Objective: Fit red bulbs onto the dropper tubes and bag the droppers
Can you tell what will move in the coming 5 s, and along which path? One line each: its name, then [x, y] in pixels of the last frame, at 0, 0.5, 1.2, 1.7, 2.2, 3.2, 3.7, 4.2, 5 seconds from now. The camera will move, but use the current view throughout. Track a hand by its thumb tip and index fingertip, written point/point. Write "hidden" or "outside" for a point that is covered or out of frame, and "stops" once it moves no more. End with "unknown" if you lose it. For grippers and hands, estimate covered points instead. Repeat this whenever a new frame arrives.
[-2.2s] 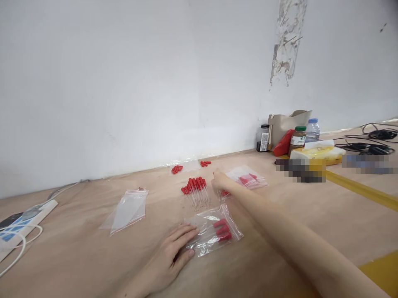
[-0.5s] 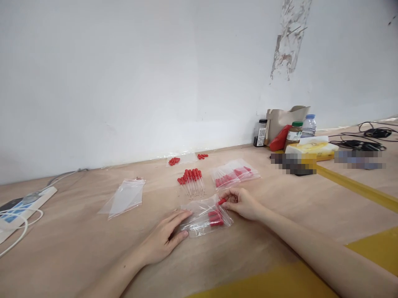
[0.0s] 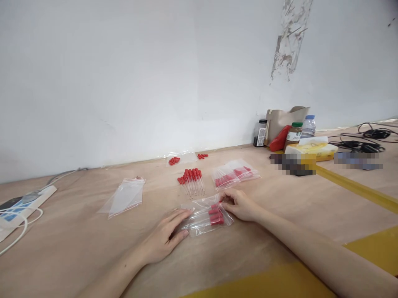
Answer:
red-bulb dropper: hidden hidden [203, 183] [223, 177] [233, 188] [217, 202] [213, 204] [206, 207] hidden
right hand: [222, 203]/[220, 204] [229, 191]/[222, 191] [198, 179]/[202, 178] [223, 173]/[225, 161] [232, 184]/[239, 176] [226, 201]/[223, 197] [224, 200]/[223, 199] [221, 203]/[215, 206] [222, 196]/[226, 202]

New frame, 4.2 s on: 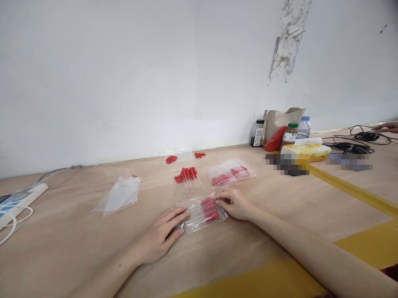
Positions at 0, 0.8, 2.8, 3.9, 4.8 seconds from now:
clear zip bag: [201, 213] [207, 211] [212, 178] stops
clear zip bag: [122, 195] [122, 195] [131, 179] [191, 217] [197, 214]
red-bulb dropper: hidden hidden hidden [202, 175] [217, 198]
left hand: [183, 229]/[192, 213] [181, 228]/[189, 210] [127, 193]/[131, 189] [175, 231]/[186, 218] [179, 231]/[187, 213]
right hand: [218, 202]/[212, 204] [218, 195]/[223, 200] [220, 184]/[221, 186] [202, 170]/[202, 164] [221, 192]/[226, 187]

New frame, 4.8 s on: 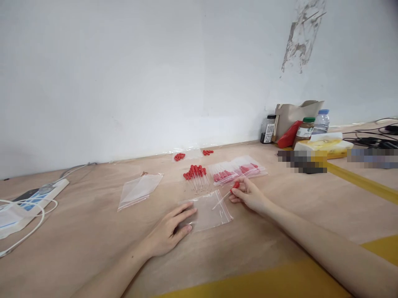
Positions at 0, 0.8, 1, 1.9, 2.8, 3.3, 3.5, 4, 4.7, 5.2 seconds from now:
red-bulb dropper: [227, 195] [221, 205] [222, 206] [219, 209] [214, 216] stops
red-bulb dropper: hidden hidden hidden hidden hidden hidden [206, 176] [207, 170] [243, 186] [231, 198]
right hand: [231, 189]/[236, 184] [229, 209]/[229, 201] [231, 209]/[230, 201] [229, 210]/[230, 204] [235, 202]/[234, 200] [225, 185]/[224, 186] [205, 172]/[204, 168] [204, 166]/[202, 162] [246, 180]/[249, 171] [238, 195]/[238, 193]

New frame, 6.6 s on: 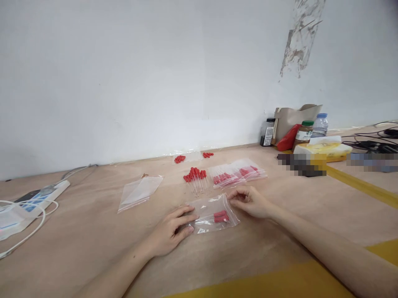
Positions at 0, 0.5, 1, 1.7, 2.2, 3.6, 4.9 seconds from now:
red-bulb dropper: hidden hidden [212, 175] [236, 192] [226, 207] [212, 211] [212, 214]

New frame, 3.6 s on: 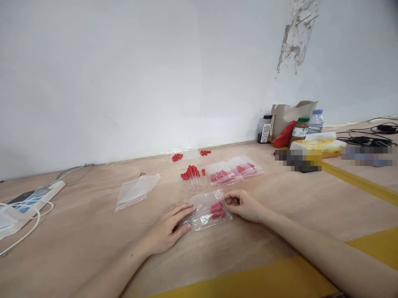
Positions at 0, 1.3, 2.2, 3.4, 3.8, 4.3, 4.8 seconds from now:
red-bulb dropper: [205, 177] [204, 178] [224, 196] [209, 207] stops
red-bulb dropper: hidden hidden hidden hidden [201, 180] [205, 174] [237, 184]
right hand: [228, 208]/[221, 204] [197, 171]/[199, 165] [230, 190]/[233, 186] [226, 190]/[224, 191] [200, 179]/[200, 175] [201, 174]/[200, 171] [236, 181]/[244, 168]

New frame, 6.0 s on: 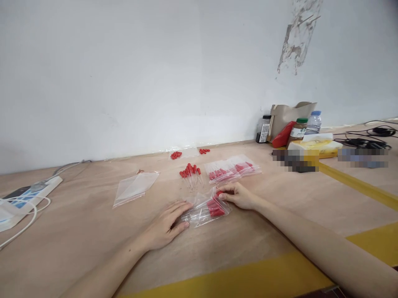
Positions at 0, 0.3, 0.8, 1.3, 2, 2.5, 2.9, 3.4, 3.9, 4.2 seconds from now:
clear zip bag: [205, 209] [208, 208] [208, 210] [208, 206] [212, 170] [213, 172] [211, 172] stops
clear zip bag: [136, 188] [136, 188] [136, 188] [136, 188] [139, 182] [141, 182] [144, 181] [187, 214] [196, 216] [200, 216]
red-bulb dropper: hidden hidden hidden hidden [200, 176] [200, 176] [200, 176] [200, 177] [209, 167] [231, 180]
left hand: [188, 223]/[194, 205] [188, 224]/[195, 206] [189, 224]/[197, 209] [188, 224]/[196, 206] [141, 193]/[135, 186] [141, 191]/[141, 192] [140, 186]/[141, 186] [177, 229]/[189, 217] [181, 226]/[195, 218] [187, 227]/[198, 217]
right hand: [220, 198]/[216, 196] [221, 198]/[222, 198] [220, 192]/[220, 197] [220, 194]/[224, 197] [220, 165]/[223, 166] [219, 173]/[224, 171] [222, 174]/[221, 173] [200, 174]/[200, 172] [208, 164]/[208, 170] [226, 175]/[230, 162]

